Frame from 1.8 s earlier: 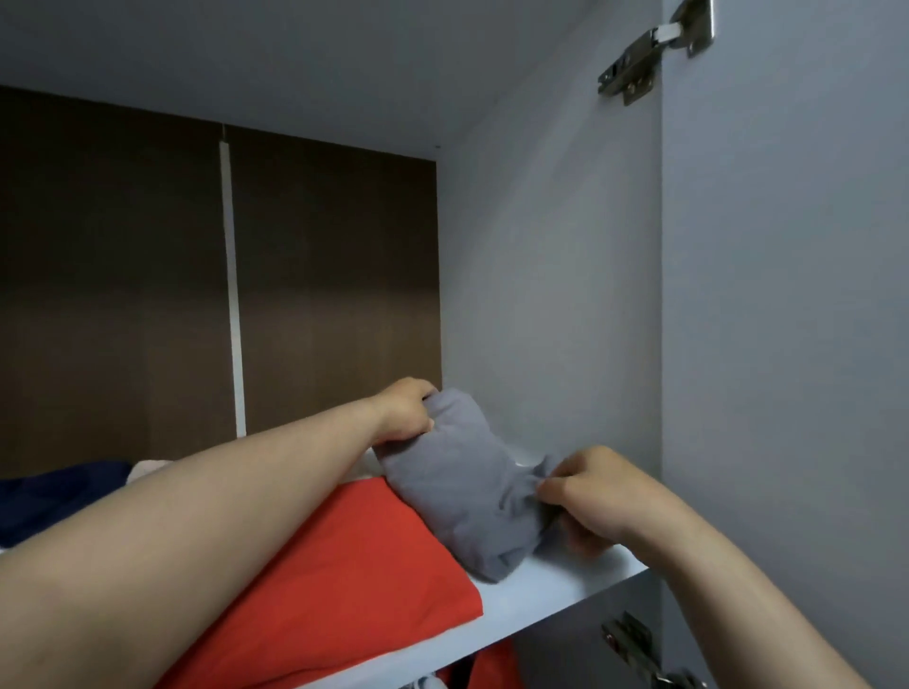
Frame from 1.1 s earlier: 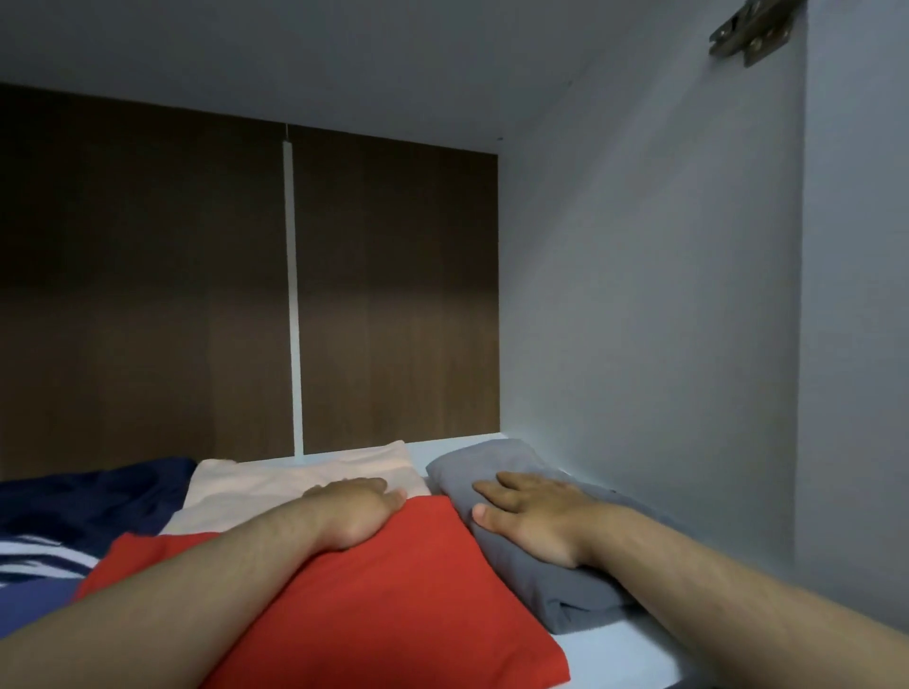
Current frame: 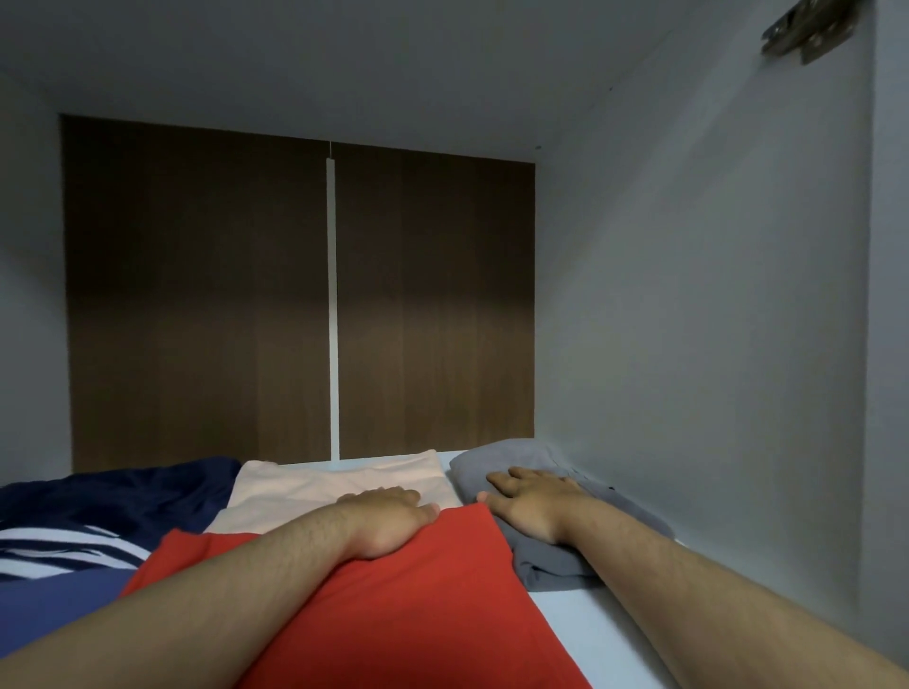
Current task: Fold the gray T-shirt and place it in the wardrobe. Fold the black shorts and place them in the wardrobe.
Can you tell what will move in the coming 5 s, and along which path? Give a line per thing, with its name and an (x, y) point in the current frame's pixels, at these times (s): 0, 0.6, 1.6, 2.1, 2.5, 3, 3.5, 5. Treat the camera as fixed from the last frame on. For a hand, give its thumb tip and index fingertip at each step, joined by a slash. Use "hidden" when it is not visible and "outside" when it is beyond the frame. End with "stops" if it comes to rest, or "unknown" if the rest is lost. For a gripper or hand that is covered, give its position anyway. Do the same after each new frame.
gray T-shirt: (547, 511) (552, 534) (552, 534) (552, 534) hidden hidden hidden hidden
left hand: (438, 500)/(420, 491) (431, 478)/(421, 454) outside unknown
right hand: (480, 490)/(487, 472) (498, 478)/(490, 445) outside unknown

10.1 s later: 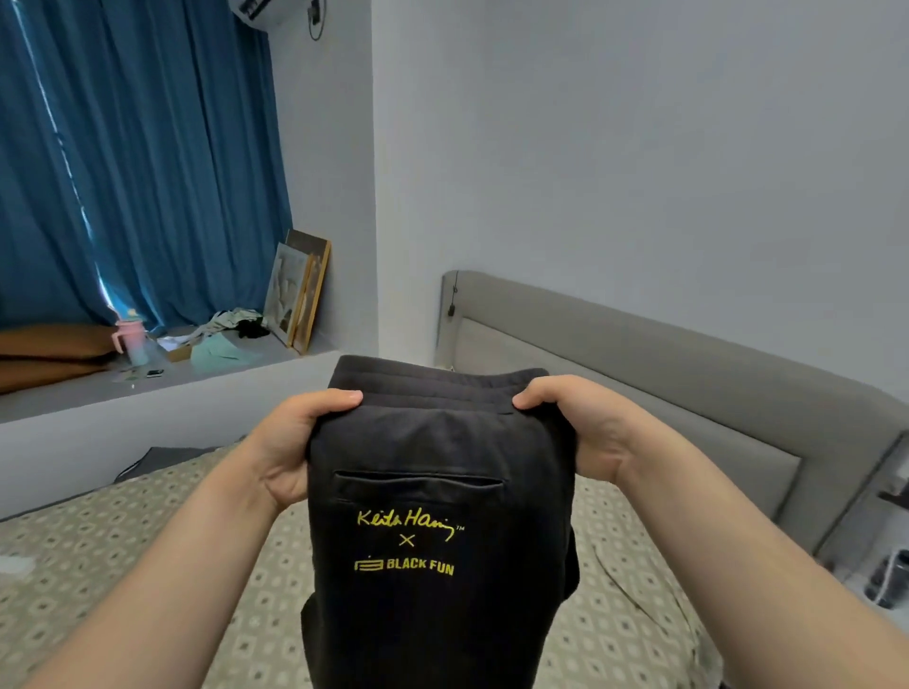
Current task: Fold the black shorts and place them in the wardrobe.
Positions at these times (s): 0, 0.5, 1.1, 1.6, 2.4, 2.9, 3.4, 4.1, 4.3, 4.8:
black shorts with yellow print: (440, 533) (513, 605) (538, 586) (534, 576) (529, 602) (521, 612) (521, 615) (523, 612) (521, 612) (517, 626)
left hand: (379, 406)/(398, 407) (465, 544)/(474, 534) (519, 525)/(521, 522) (529, 504)/(525, 507) (500, 557)/(487, 558) (463, 666)/(463, 662) (448, 676)/(455, 663) (467, 665)/(465, 673) (458, 673)/(459, 680) outside
right hand: (517, 409)/(492, 407) (567, 552)/(567, 540) (593, 546)/(582, 545) (575, 526)/(579, 526) (566, 536)/(571, 542) (550, 681)/(552, 680) outside outside outside outside

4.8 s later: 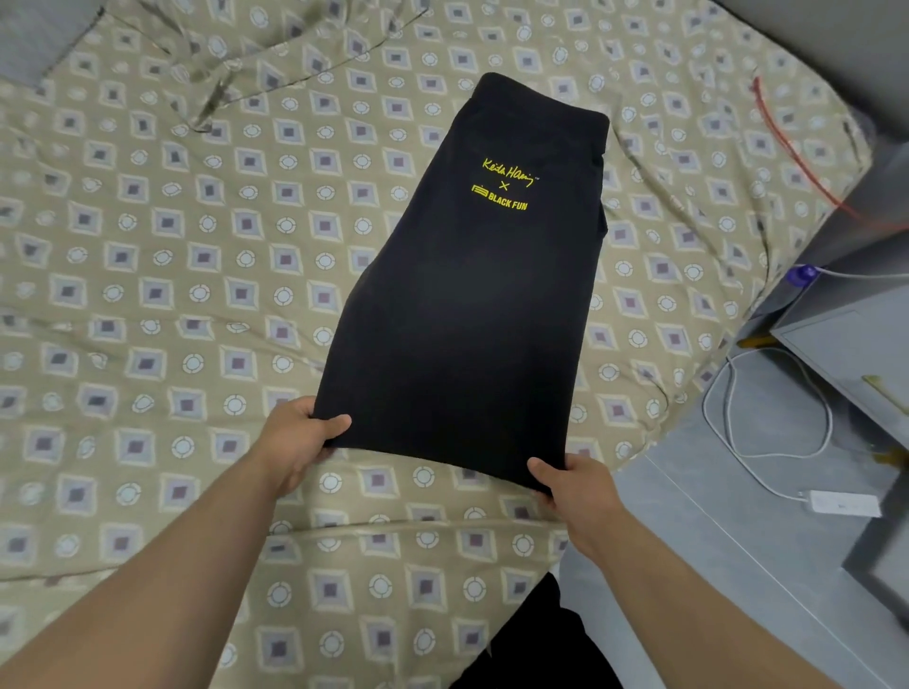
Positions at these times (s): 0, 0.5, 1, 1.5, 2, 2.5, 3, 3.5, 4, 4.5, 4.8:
black shorts with yellow print: (472, 291) (467, 318) (491, 261) (515, 222) (508, 202) (511, 200) (501, 219) (496, 218) (496, 220) (503, 202) (491, 222)
left hand: (346, 420)/(348, 416) (312, 486)/(318, 478) (325, 352)/(339, 331) (428, 133)/(429, 159) (439, 87)/(436, 108) (490, 182)/(464, 160) (486, 213)/(458, 187) (486, 217)/(458, 190) (490, 210)/(461, 184) (451, 165)/(473, 191) (384, 153)/(426, 179)
right hand: (535, 461)/(532, 466) (556, 511)/(563, 500) (598, 402)/(578, 395) (597, 213)/(617, 229) (619, 134)/(621, 172) (542, 166)/(547, 129) (517, 173)/(532, 144) (509, 153)/(521, 163) (512, 165)/(522, 157) (530, 156)/(534, 143) (495, 279)/(488, 256)

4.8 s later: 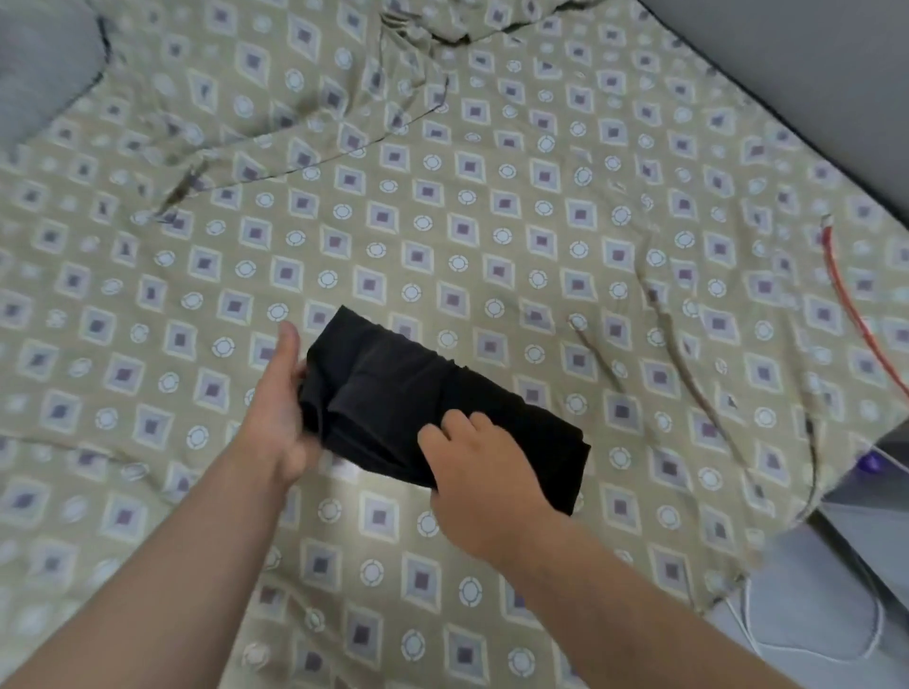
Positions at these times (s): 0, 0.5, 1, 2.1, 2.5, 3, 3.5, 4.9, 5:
black shorts with yellow print: (440, 412) (439, 433) (440, 432) (494, 484) hidden hidden hidden hidden hidden
left hand: (309, 323)/(371, 342) (447, 394)/(444, 337) (422, 406)/(424, 354) (403, 467)/(391, 436) unknown
right hand: (435, 483)/(430, 456) (481, 452)/(516, 411) (482, 452)/(511, 405) (598, 492)/(593, 460) unknown

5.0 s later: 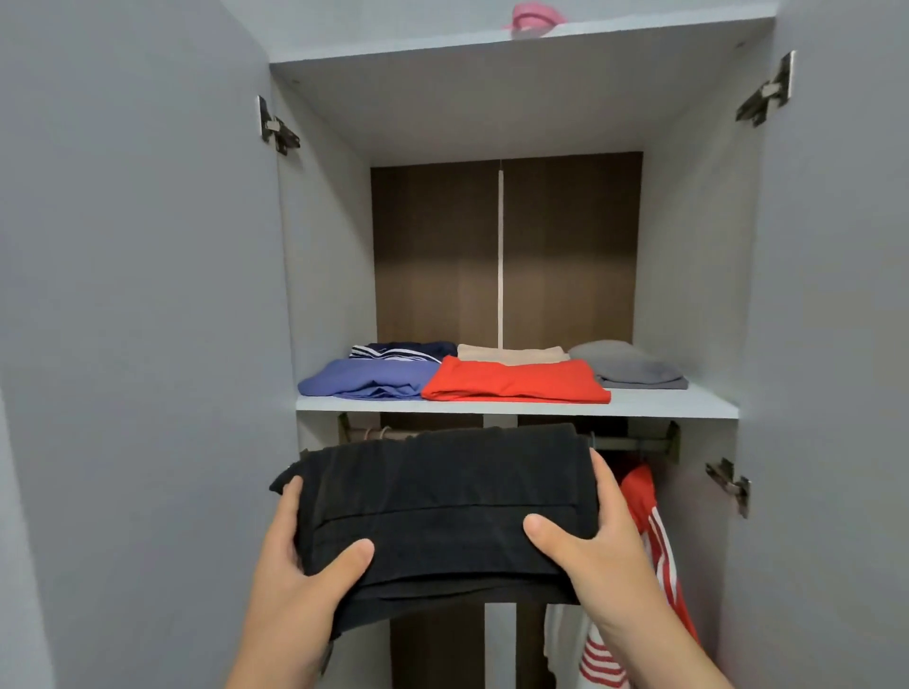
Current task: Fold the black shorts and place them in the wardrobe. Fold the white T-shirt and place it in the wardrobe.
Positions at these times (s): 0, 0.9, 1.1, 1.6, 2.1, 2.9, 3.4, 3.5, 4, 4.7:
black shorts with yellow print: (445, 521) (523, 346) (515, 350) (514, 362) (507, 364) (497, 360) (497, 364) (497, 364) hidden hidden
left hand: (373, 544)/(307, 469) (482, 342)/(452, 323) (482, 342)/(456, 327) (485, 320)/(472, 310) (498, 356)/(491, 347) (492, 353)/(491, 344) (551, 393)/(551, 368) (589, 422)/(592, 390) outside unknown
right hand: (518, 515)/(561, 442) (567, 335)/(575, 321) (557, 336)/(581, 320) (560, 307)/(560, 315) (544, 351)/(544, 348) (550, 352)/(552, 349) (637, 429)/(646, 393) (683, 460)/(691, 420) outside unknown

